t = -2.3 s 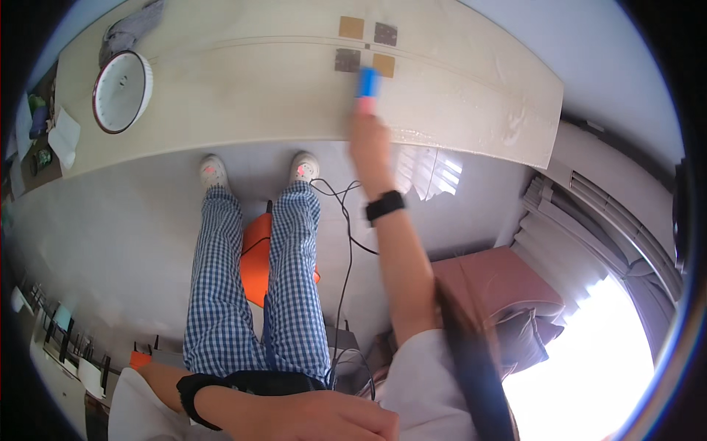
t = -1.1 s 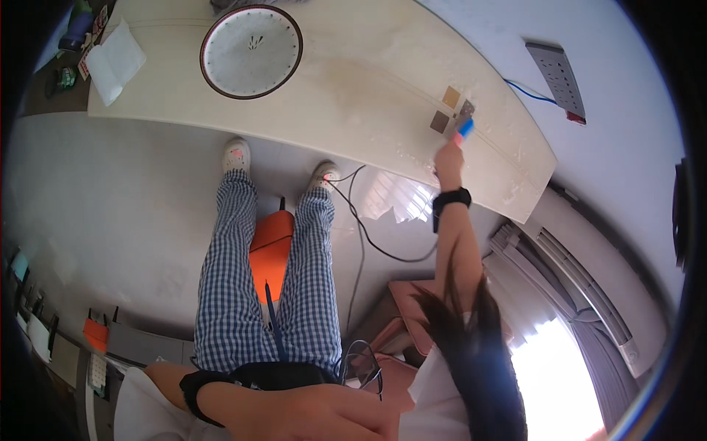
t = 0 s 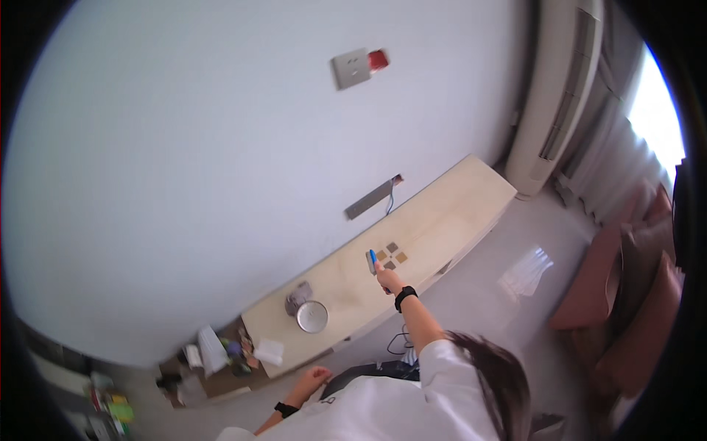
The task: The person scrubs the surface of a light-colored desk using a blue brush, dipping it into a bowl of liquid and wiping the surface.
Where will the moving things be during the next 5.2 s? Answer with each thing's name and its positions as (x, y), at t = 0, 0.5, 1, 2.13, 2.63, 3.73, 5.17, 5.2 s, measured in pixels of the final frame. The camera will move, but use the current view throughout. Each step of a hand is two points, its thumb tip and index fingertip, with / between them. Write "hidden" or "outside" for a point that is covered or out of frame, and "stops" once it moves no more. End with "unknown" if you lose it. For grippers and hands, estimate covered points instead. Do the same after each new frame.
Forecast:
blue scrub brush: (373, 265) (377, 256) (395, 274) (406, 290) (411, 288) (449, 257) (446, 264) (458, 253)
left hand: (327, 369)/(327, 370) (277, 358)/(282, 361) (238, 366)/(234, 370) (341, 288)/(336, 287) (359, 290)/(350, 296) (360, 292)/(355, 298) (339, 307)/(337, 314) (339, 306)/(337, 313)
right hand: (379, 261)/(381, 283) (381, 256)/(393, 278) (399, 272)/(410, 290) (409, 293)/(418, 301) (412, 293)/(423, 300) (444, 269)/(452, 275) (445, 276)/(455, 277) (452, 270)/(462, 273)

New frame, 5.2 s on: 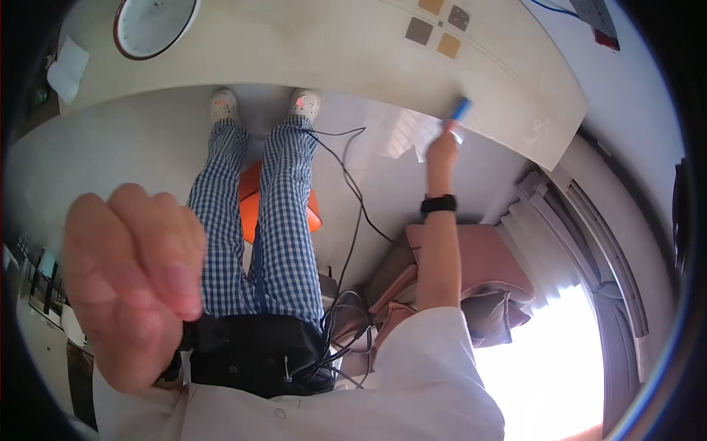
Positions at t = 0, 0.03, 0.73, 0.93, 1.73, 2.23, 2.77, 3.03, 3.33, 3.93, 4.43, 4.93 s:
blue scrub brush: (457, 112) (482, 127) (434, 97) (436, 104) (391, 88) (378, 82) (398, 83) (365, 74) (406, 85) (431, 100) (416, 99) (417, 89)
left hand: (180, 353)/(148, 296) (179, 345)/(146, 290) (336, 264)/(296, 247) (283, 265)/(250, 247) (186, 252)/(165, 228) (244, 253)/(209, 227) (316, 269)/(263, 247) (363, 246)/(305, 226) (384, 222)/(324, 212) (330, 241)/(286, 224) (291, 213)/(257, 203) (290, 201)/(260, 191)
right hand: (441, 124)/(441, 134) (453, 129)/(451, 139) (427, 110)/(419, 127) (423, 112)/(418, 122) (383, 101)/(388, 112) (370, 96)/(373, 107) (389, 97)/(386, 108) (369, 90)/(367, 101) (396, 94)/(386, 107) (430, 107)/(414, 124) (413, 111)/(396, 123) (389, 93)/(399, 105)

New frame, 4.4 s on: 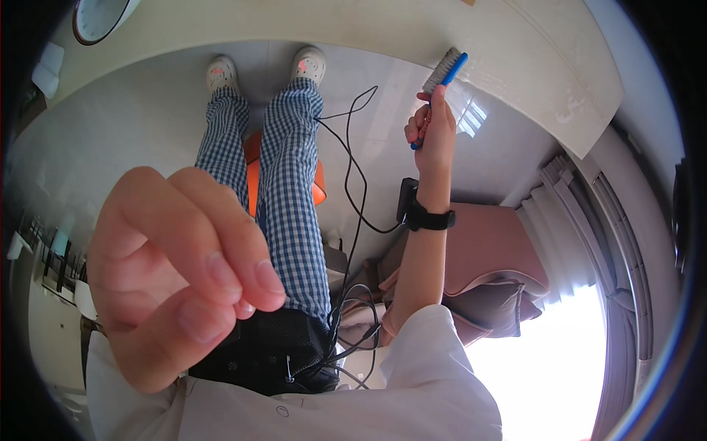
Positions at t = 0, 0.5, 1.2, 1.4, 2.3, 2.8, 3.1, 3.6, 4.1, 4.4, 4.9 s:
blue scrub brush: (445, 75) (446, 63) (447, 59) (445, 59) (436, 58) (432, 55) (434, 54) (435, 54) (440, 61) (435, 60) (421, 53)
left hand: (219, 312)/(187, 272) (219, 288)/(192, 250) (203, 267)/(183, 233) (209, 275)/(186, 234) (202, 250)/(178, 223) unknown
right hand: (442, 88)/(422, 102) (413, 65)/(425, 81) (439, 69)/(425, 80) (433, 68)/(417, 76) (415, 71)/(420, 80) (417, 70)/(422, 78) (420, 72)/(425, 79) (415, 68)/(421, 78) (415, 72)/(421, 83) (414, 74)/(420, 84) (404, 71)/(410, 80)

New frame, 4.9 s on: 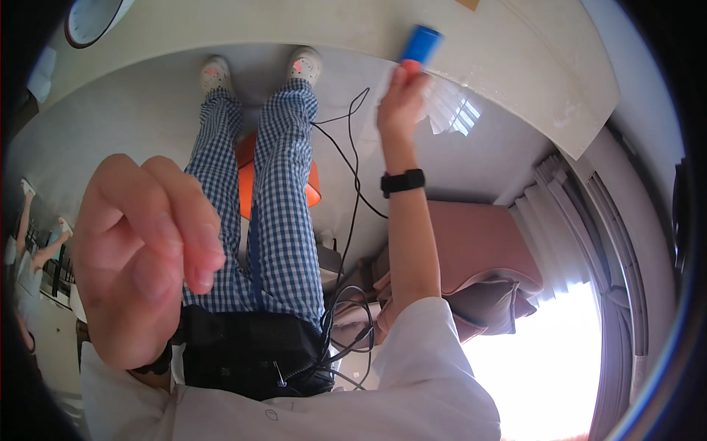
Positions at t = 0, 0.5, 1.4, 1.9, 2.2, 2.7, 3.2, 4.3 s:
blue scrub brush: (416, 54) (430, 63) (408, 57) (462, 72) (472, 75) (470, 82) (476, 114) hidden
right hand: (399, 72)/(405, 81) (405, 73)/(412, 83) (394, 75)/(403, 83) (437, 80)/(443, 89) (464, 83)/(446, 93) (479, 99)/(452, 97) (490, 114)/(471, 102) (518, 137)/(523, 129)

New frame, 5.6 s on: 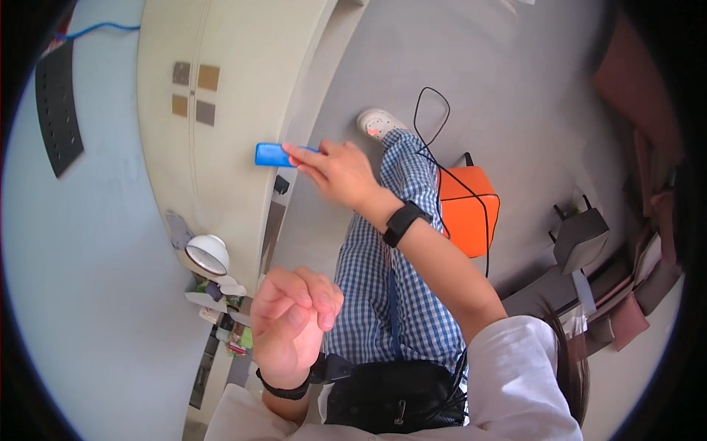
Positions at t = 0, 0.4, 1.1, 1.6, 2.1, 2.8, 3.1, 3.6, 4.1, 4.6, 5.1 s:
blue scrub brush: (282, 155) (278, 182) (252, 186) (256, 174) (271, 119) (264, 163) (263, 169) (266, 165) (260, 167) (263, 171) (255, 163)
left hand: (295, 311)/(301, 303) (262, 331)/(264, 322) (223, 339)/(228, 332) (222, 332)/(227, 327) (231, 321)/(234, 316) (234, 327)/(238, 321) (237, 329)/(242, 322) (235, 329)/(240, 323) (234, 326)/(241, 320) stops
right hand: (306, 166)/(290, 150) (299, 191)/(285, 171) (277, 192)/(254, 176) (280, 189)/(257, 169) (296, 140)/(269, 124) (287, 174)/(264, 160) (285, 180)/(268, 161) (288, 182)/(271, 162) (281, 186)/(265, 166) (286, 186)/(268, 168) (276, 179)/(257, 161)

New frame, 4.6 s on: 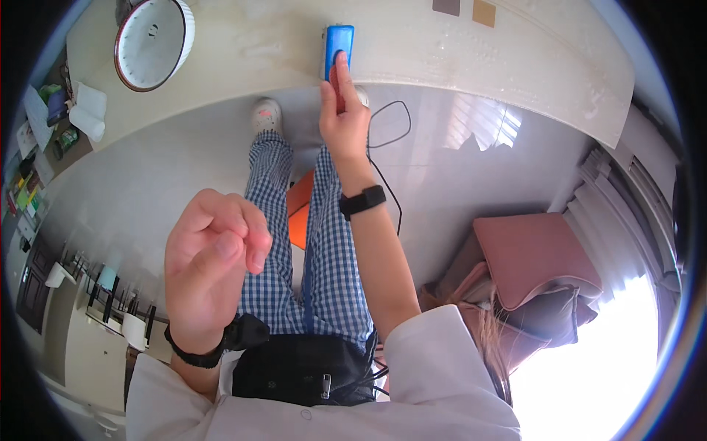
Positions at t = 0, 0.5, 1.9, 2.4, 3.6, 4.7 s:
blue scrub brush: (338, 54) (355, 45) (473, 63) (523, 99) (308, 73) outside
left hand: (229, 241)/(237, 230) (243, 242)/(250, 229) (223, 220)/(233, 213) (207, 224)/(218, 220) (205, 232)/(214, 226) (164, 244)/(169, 239)
right hand: (335, 89)/(349, 61) (346, 77)/(362, 48) (429, 84)/(482, 65) (513, 113)/(523, 108) (299, 100)/(320, 72) (320, 28)/outside

